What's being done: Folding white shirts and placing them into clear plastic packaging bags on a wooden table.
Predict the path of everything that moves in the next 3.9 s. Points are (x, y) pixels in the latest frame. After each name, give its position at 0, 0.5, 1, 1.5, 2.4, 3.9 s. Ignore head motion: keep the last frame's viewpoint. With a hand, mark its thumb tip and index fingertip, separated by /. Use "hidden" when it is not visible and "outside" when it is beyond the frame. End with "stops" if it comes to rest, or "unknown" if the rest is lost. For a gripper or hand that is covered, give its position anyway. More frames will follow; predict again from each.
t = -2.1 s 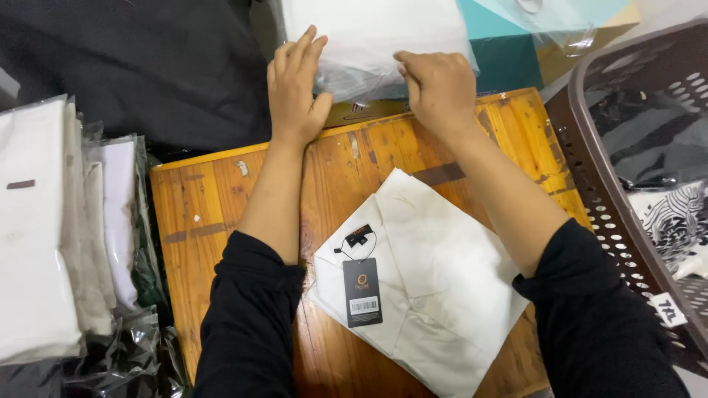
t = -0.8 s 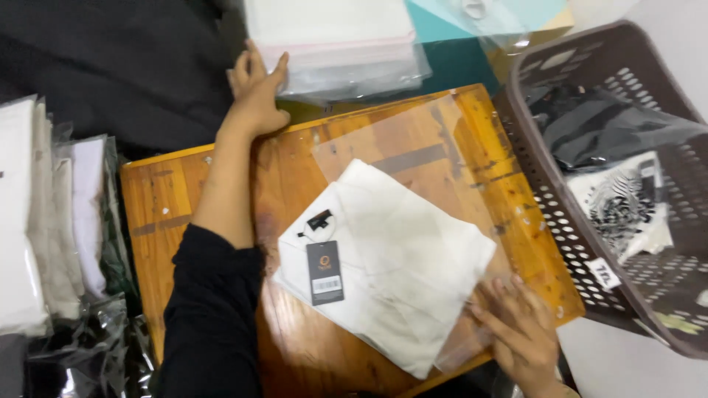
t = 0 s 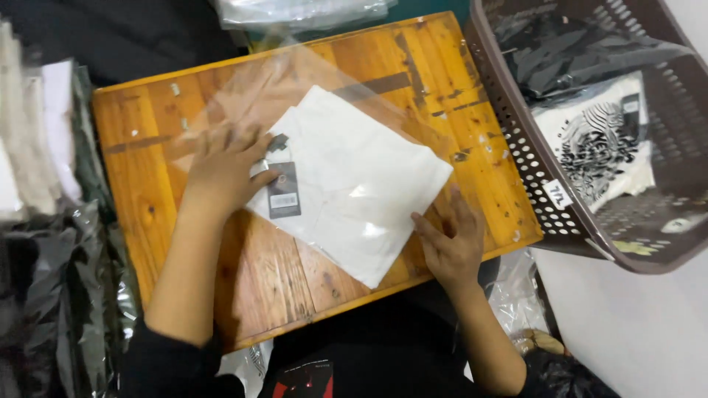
folded white shirt with hang tag: (348, 182) (348, 182) (346, 191) (417, 220) (391, 225) (424, 224)
clear plastic bag: (321, 155) (263, 171) (222, 143) (230, 140) (303, 46) (245, 120)
left hand: (277, 175)/(271, 138) (390, 228)/(348, 174) (292, 176)/(290, 145) (314, 213)/(306, 168) (236, 177)/(220, 128) (304, 186)/(310, 161)
right hand: (425, 222)/(414, 216) (407, 195)/(408, 187) (379, 162)/(397, 144) (466, 198)/(472, 173) (328, 44)/(276, 21) (423, 165)/(431, 158)

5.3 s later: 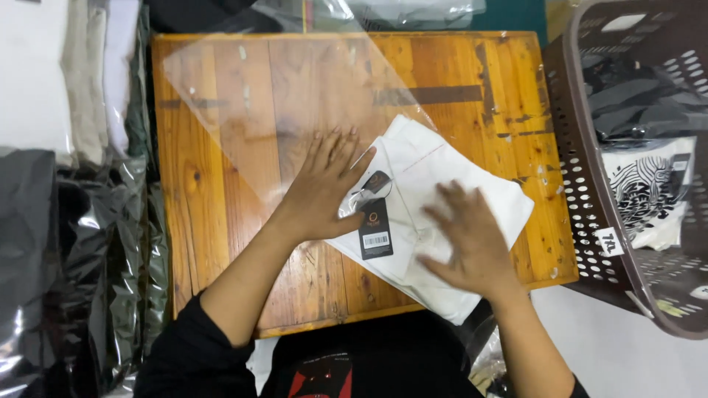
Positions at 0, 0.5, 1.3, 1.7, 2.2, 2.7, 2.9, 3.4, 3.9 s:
folded white shirt with hang tag: (426, 216) (436, 213) (397, 213) (395, 215) (365, 201) (364, 196) (364, 196) (364, 196) (389, 232)
clear plastic bag: (304, 116) (308, 119) (325, 97) (325, 103) (313, 94) (312, 100) (306, 86) (331, 123) (378, 209)
left hand: (365, 217)/(375, 148) (358, 211)/(382, 152) (293, 206)/(256, 174) (270, 206)/(273, 199) (269, 198)/(268, 194) (247, 188)/(231, 170) (250, 174)/(228, 158) (273, 219)/(261, 202) (327, 311)/(322, 287)
right hand: (413, 259)/(422, 208) (390, 249)/(395, 204) (354, 243)/(370, 199) (348, 246)/(367, 200) (315, 232)/(339, 183) (426, 113)/(437, 117) (419, 100)/(427, 105) (443, 162)/(439, 158) (480, 279)/(464, 271)

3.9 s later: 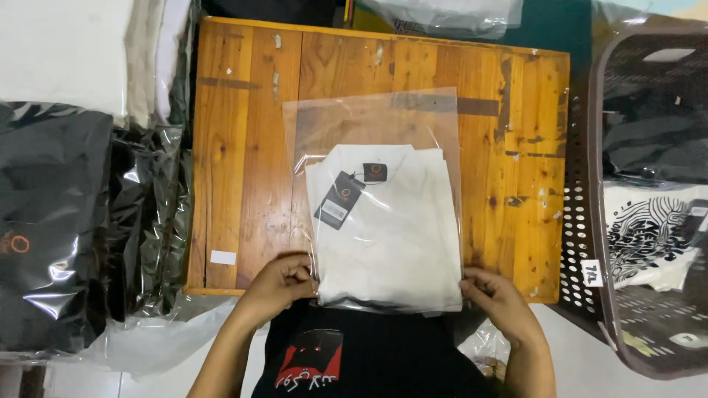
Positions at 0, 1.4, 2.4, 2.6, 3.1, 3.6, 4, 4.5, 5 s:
folded white shirt with hang tag: (385, 227) (392, 99) (404, 162) (404, 162) (404, 162) (404, 162) (404, 162) (404, 162) (402, 168)
clear plastic bag: (378, 205) (390, 116) (397, 181) (397, 181) (397, 181) (397, 181) (397, 181) (397, 181) (404, 186)
left hand: (317, 285)/(317, 264) (315, 187)/(315, 182) (408, 217)/(403, 164) (406, 219)/(402, 166) (398, 131)/(401, 85) (398, 127)/(396, 87) (398, 208)/(381, 158) (351, 197)/(326, 152) (351, 189)/(342, 175)
right hand: (460, 285)/(447, 275) (473, 217)/(461, 211) (408, 199)/(431, 161) (407, 201)/(428, 162) (405, 122)/(413, 86) (402, 122)/(410, 88) (416, 206)/(422, 168) (430, 226)/(440, 185) (376, 290)/(390, 234)

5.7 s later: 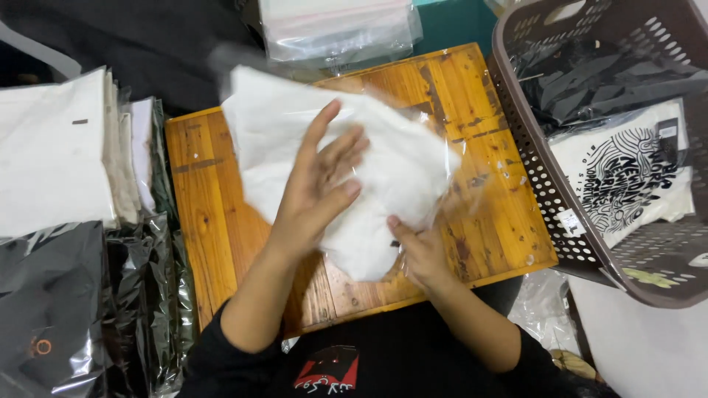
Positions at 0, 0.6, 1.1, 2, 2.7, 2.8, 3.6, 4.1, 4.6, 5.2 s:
folded white shirt with hang tag: (343, 166) (345, 173) (359, 139) (343, 153) (343, 153) (343, 153) (343, 153) (348, 153) (349, 169) (349, 169)
clear plastic bag: (352, 168) (360, 178) (366, 153) (358, 161) (362, 166) (362, 168) (365, 170) (359, 167) (346, 183) (348, 182)
thin adhesive liner strip: hidden hidden hidden (423, 234) (411, 234) (410, 235) (409, 233) (453, 252) (623, 294) hidden
left hand: (361, 185)/(331, 107) (354, 255)/(372, 210) (346, 267)/(349, 221) (340, 281)/(339, 279) (338, 286)/(342, 275) (338, 285)/(341, 275) (337, 287)/(341, 276) (332, 290)/(332, 280) (251, 260)/(248, 244) (269, 251)/(269, 243)
right hand: (389, 217)/(401, 190) (413, 240)/(416, 211) (396, 268)/(395, 241) (376, 276)/(371, 265) (350, 282)/(347, 276) (350, 287)/(350, 281) (347, 278)/(354, 278) (485, 253)/(485, 252) (596, 283)/(608, 252) (428, 242)/(427, 243)

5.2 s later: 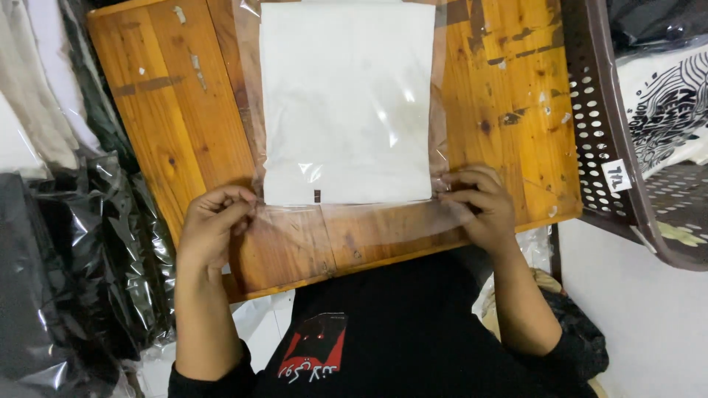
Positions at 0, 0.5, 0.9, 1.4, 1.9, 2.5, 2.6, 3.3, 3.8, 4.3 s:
clear plastic bag: (347, 119) (350, 118) (351, 103) stops
left hand: (252, 205)/(251, 196) (280, 220)/(280, 208) (273, 218)/(276, 210) (268, 201)/(263, 195) (269, 197)/(262, 195) (267, 195)/(264, 198) (266, 194)/(264, 198) (231, 191)/(218, 187) (329, 181)/(298, 136) (330, 139)/(300, 89)
right hand: (442, 198)/(441, 197) (444, 211)/(444, 206) (450, 196)/(448, 189) (452, 180)/(451, 180) (449, 163)/(454, 166) (455, 167)/(456, 173) (452, 162)/(450, 170) (462, 149)/(483, 135) (400, 152)/(394, 110) (397, 135)/(404, 87)

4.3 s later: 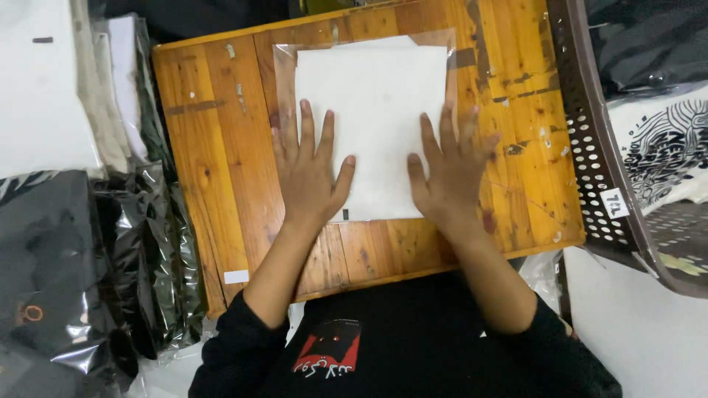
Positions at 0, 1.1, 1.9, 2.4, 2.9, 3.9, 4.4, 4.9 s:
folded white shirt with hang tag: (371, 130) (371, 130) (371, 130) (371, 130) (375, 138) (395, 118) (380, 131) (384, 126)
clear plastic bag: (371, 130) (371, 130) (371, 130) (371, 130) (373, 137) (393, 118) (378, 132) (382, 127)
left hand: (352, 156)/(330, 113) (336, 95)/(327, 42) (358, 83)/(341, 44) (318, 70)/(289, 35) (305, 85)/(271, 81) (295, 141)/(306, 110) (291, 118)/(271, 81) (298, 115)/(283, 90)
right hand: (412, 157)/(420, 115) (390, 69)/(401, 27) (370, 78)/(377, 41) (388, 70)/(397, 30) (333, 219)/(332, 161) (503, 84)/(490, 73) (433, 126)/(477, 107) (433, 133)/(464, 131)

